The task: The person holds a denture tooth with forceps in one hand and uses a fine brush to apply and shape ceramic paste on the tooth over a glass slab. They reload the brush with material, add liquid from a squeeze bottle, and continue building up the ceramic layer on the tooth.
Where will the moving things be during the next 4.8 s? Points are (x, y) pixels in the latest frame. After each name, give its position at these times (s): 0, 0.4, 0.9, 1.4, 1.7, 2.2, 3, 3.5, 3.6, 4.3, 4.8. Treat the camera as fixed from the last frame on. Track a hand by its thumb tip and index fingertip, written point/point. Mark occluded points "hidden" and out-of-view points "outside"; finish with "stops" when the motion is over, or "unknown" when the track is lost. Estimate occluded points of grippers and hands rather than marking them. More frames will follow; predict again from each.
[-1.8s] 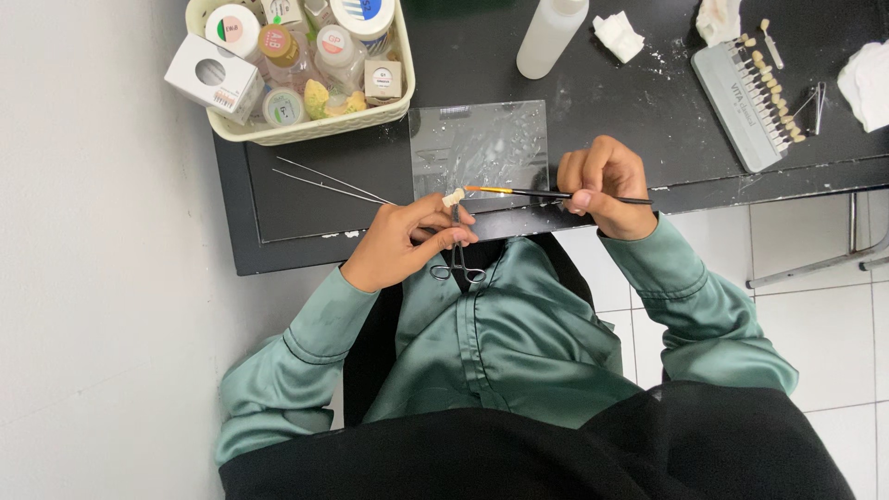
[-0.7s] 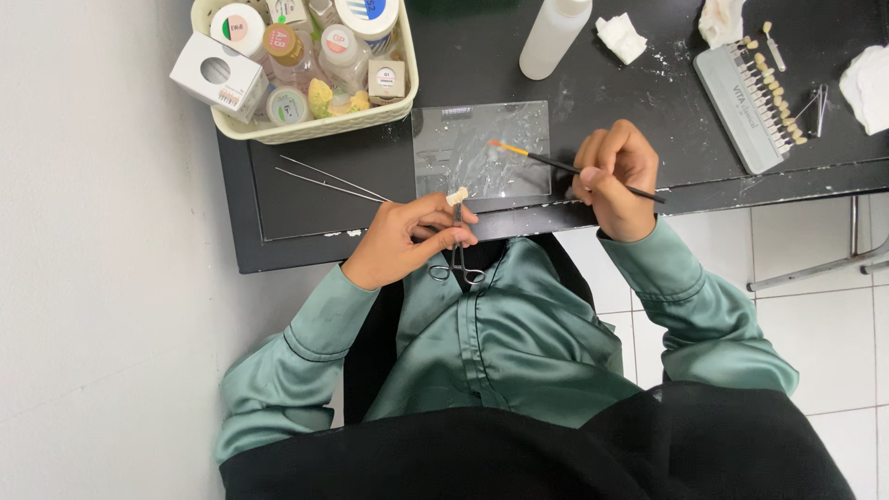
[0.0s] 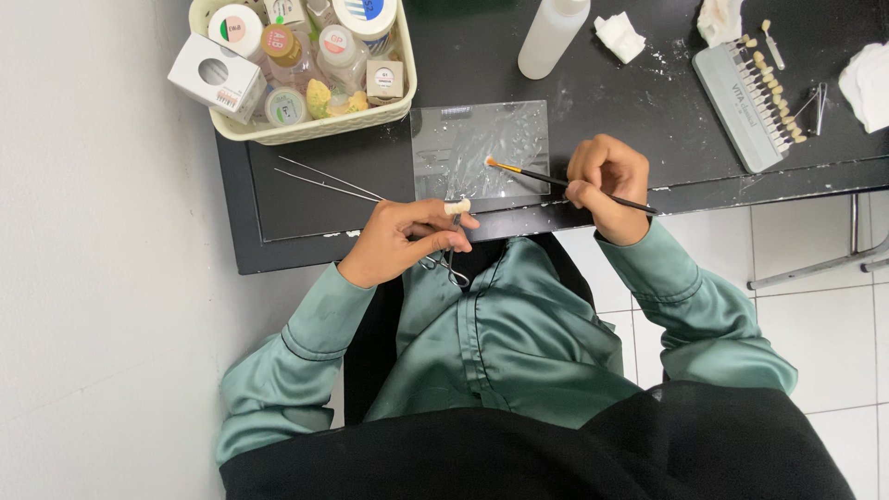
fine black brush with orange tip: (572, 185) (566, 184) (577, 160) (587, 136) (586, 131) (589, 139) (587, 151) (582, 153) (582, 155) (574, 149) (563, 143)
ring-handled steel forceps: (449, 253) (455, 260) (459, 252) (420, 236) (426, 227) (434, 249) (422, 227) (391, 194) (390, 192) (382, 186) (392, 207)
small ivory denture tooth piece: (457, 207) (470, 242) (488, 246) (423, 170) (406, 160) (468, 178) (472, 194) (466, 179) (467, 177) (462, 166) (462, 166)
left hand: (456, 239)/(461, 230) (462, 257)/(475, 237) (470, 262)/(477, 240) (426, 205)/(448, 216) (413, 199)/(448, 213) (440, 228)/(459, 222) (437, 227)/(437, 212) (422, 189)/(429, 171) (426, 186)/(428, 167) (420, 177)/(419, 153) (411, 190)/(404, 173)
right hand: (576, 181)/(600, 185) (596, 182)/(601, 173) (630, 130)/(608, 142) (641, 115)/(617, 129) (641, 112)/(619, 127) (643, 113)/(618, 129) (644, 121)/(615, 141) (635, 126)/(612, 139) (629, 129)/(610, 142) (593, 145)/(611, 144) (577, 154)/(598, 145)

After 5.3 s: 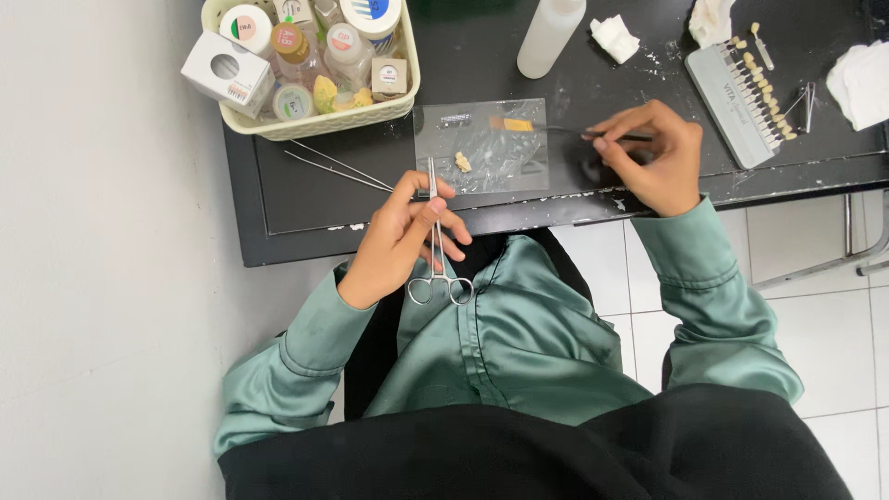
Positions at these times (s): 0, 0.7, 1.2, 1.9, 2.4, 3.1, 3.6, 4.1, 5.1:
fine black brush with orange tip: (576, 132) (568, 115) (566, 118) (575, 108) (588, 101) (613, 147) (616, 154) (650, 89) (644, 94)
ring-handled steel forceps: (436, 232) (324, 198) (339, 203) stops
bent-tip steel tweezers: (357, 174) (357, 174) (357, 174) (363, 171) (373, 174) (467, 208) (456, 194) (378, 156) (390, 156)
left hand: (437, 199)/(447, 195) (378, 205)/(382, 199) (386, 218)/(398, 204) (389, 181)/(384, 173) (403, 184)/(401, 165) (448, 215)/(427, 200) (438, 210)/(454, 182) (375, 168)/(399, 146) (388, 168)/(409, 150)
right hand: (599, 138)/(614, 134) (595, 118)/(599, 112) (594, 120)/(598, 113) (600, 114)/(607, 107) (611, 109)/(618, 101) (534, 213)/(575, 199) (546, 187)/(586, 183) (577, 138)/(610, 145) (574, 142)/(605, 148)

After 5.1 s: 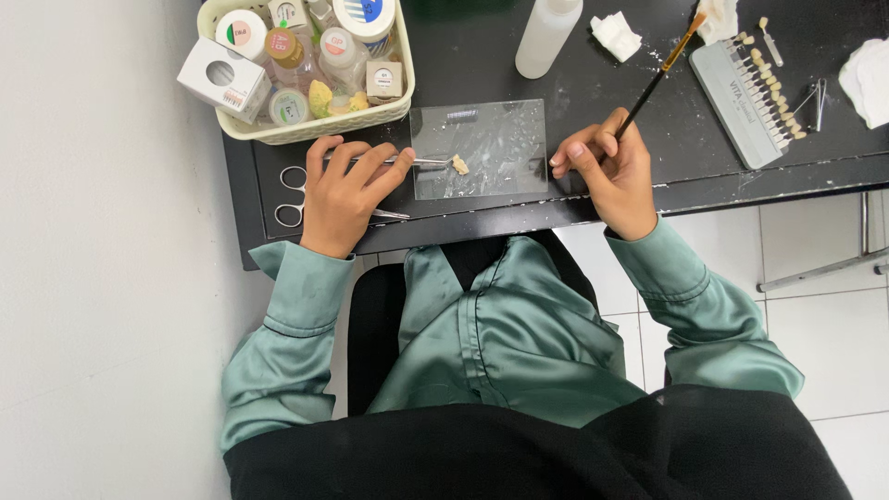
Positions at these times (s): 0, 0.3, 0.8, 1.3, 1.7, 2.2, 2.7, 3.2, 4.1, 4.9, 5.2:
fine black brush with orange tip: (647, 93) (647, 92) (646, 93) (647, 90) (638, 94) (580, 108) (569, 132) (578, 151) (558, 174) stops
bent-tip steel tweezers: (385, 160) (384, 160) (385, 162) (385, 162) (388, 160) (394, 170) (388, 169) (394, 165) (401, 171) stops
small ivory denture tooth piece: (460, 164) (460, 164) (460, 164) (460, 158) (466, 154) (459, 125) (455, 124) (459, 124) (469, 136) stops
left hand: (388, 170)/(408, 152) (389, 171)/(406, 153) (390, 174)/(409, 152) (387, 177)/(403, 152) (390, 165)/(399, 151) (402, 171)/(403, 161) (400, 169)/(399, 160) (403, 169)/(402, 159) (409, 172)/(408, 165) stops
right hand: (575, 143)/(607, 148) (575, 143)/(607, 148) (575, 143)/(607, 148) (575, 143)/(605, 149) (590, 139)/(601, 157) (586, 140)/(574, 130) (591, 142)/(604, 136) (610, 137)/(602, 143) (570, 181)/(596, 175) stops

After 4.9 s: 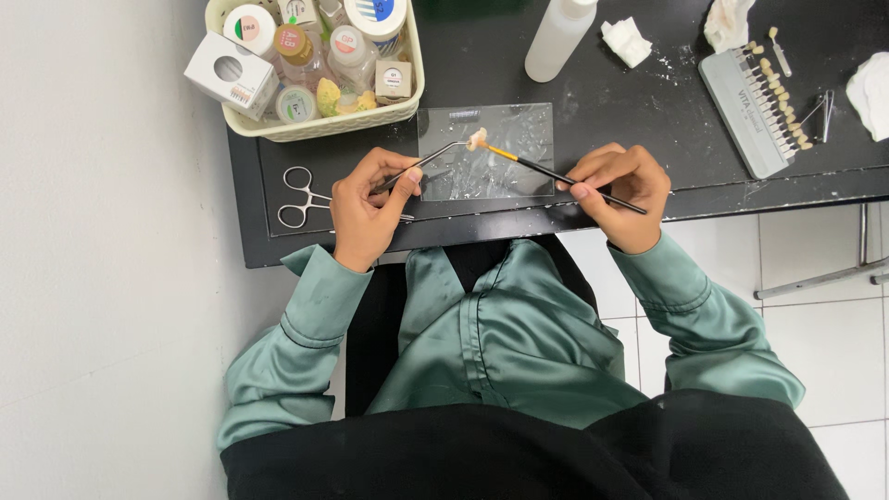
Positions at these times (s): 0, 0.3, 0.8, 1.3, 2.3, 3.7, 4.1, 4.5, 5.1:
right hand: (576, 186)/(598, 182) (578, 186)/(599, 182) (575, 187)/(597, 185) (573, 186)/(596, 184) (576, 183)/(598, 178) (594, 168)/(615, 172) (593, 170)/(613, 172) (591, 173)/(614, 173) (597, 186)/(617, 185)

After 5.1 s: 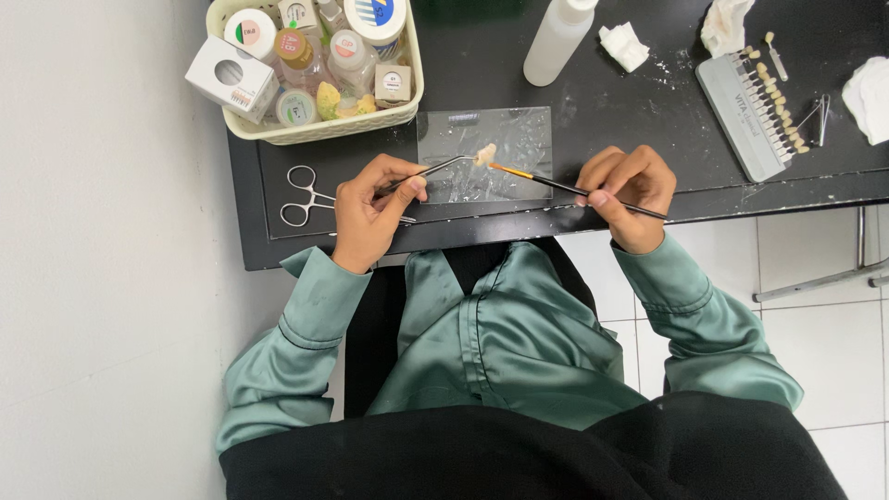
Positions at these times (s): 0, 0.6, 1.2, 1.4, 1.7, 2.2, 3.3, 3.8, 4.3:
fine black brush with orange tip: (578, 190) (608, 187) (599, 175) (595, 174) (599, 176) (601, 183) (606, 182) stops
bent-tip steel tweezers: (411, 178) (424, 201) (422, 208) (421, 210) (413, 217) stops
small ivory denture tooth piece: (485, 154) (503, 171) (506, 179) (505, 182) (501, 190) stops
left hand: (420, 181)/(422, 174) (427, 197)/(437, 184) (429, 200)/(442, 189) (428, 203)/(440, 192) (434, 212)/(439, 197) (431, 217)/(438, 202) (417, 218)/(441, 203) stops
right hand: (595, 188)/(616, 188) (627, 185)/(641, 178) (609, 180)/(612, 172) (595, 180)/(609, 170) (599, 181)/(610, 171) (598, 189)/(607, 177) (599, 179)/(621, 173) stops

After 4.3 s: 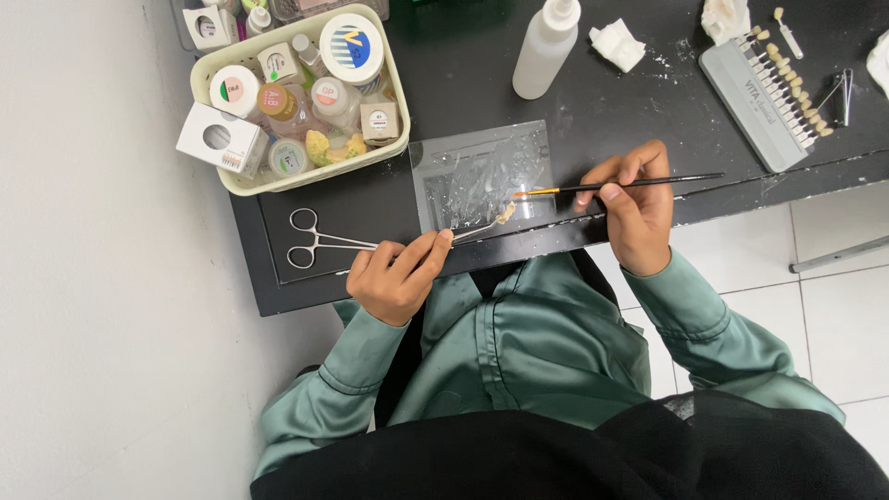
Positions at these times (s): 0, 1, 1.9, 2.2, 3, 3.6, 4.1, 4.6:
fine black brush with orange tip: (618, 183) (662, 54) (562, 39) (552, 48) (551, 48) (551, 53) (601, 47) (601, 47)
translucent white squeeze bottle: (545, 49) (545, 49) (556, 52) (550, 59) (549, 65) (549, 66) (566, 51) (564, 38)
left hand: (426, 248)/(447, 228) (433, 234)/(445, 220) stops
right hand: (604, 187)/(626, 178) (616, 87)/(632, 39) (563, 64)/(537, 58) (557, 73)/(528, 71) (558, 81)/(528, 76) (555, 78)/(530, 78) (551, 82)/(567, 24) (558, 64)/(571, 8)

